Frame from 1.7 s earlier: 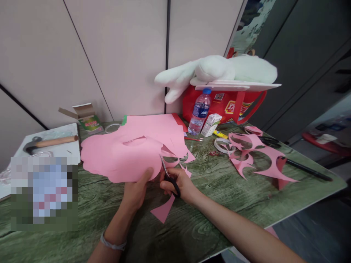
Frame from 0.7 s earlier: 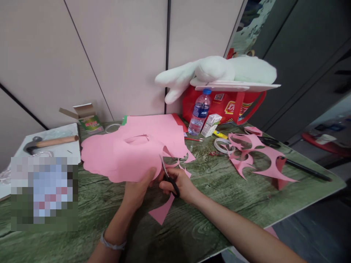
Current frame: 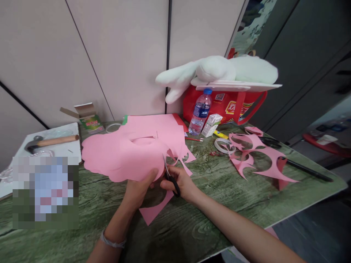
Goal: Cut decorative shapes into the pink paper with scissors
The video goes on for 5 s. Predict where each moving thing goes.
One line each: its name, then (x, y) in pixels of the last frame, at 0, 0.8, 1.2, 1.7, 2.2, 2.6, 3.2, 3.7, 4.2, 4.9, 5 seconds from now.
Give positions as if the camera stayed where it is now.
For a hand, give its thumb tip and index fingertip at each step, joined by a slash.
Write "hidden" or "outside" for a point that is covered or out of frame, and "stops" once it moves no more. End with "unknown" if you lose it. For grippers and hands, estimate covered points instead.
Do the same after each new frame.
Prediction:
left hand: (156, 169)/(151, 179) (154, 168)/(148, 177) (155, 168)/(148, 173) (154, 167)/(147, 173) (153, 166)/(146, 174) (154, 165)/(150, 178) (157, 170)/(153, 182) (157, 170)/(151, 180) stops

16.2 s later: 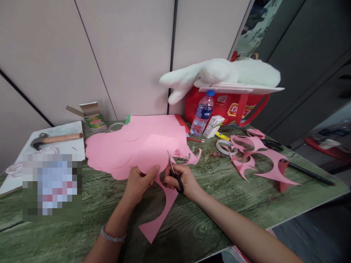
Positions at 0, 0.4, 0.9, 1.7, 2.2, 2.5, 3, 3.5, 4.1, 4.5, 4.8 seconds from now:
left hand: (160, 166)/(150, 183) (159, 165)/(157, 183) (161, 167)/(152, 182) stops

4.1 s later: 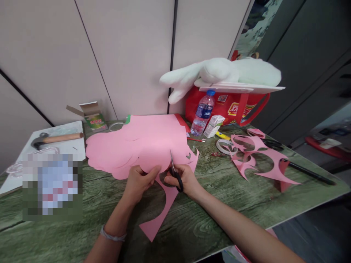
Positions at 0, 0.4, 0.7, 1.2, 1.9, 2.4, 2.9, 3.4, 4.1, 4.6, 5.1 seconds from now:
left hand: (161, 167)/(152, 183) (160, 168)/(151, 184) (160, 167)/(151, 183) (160, 167)/(150, 182) (159, 165)/(148, 181) (157, 164)/(147, 178) (155, 161)/(151, 174) (161, 169)/(154, 185) (161, 168)/(153, 186) (160, 167)/(152, 184) (160, 168)/(152, 183)

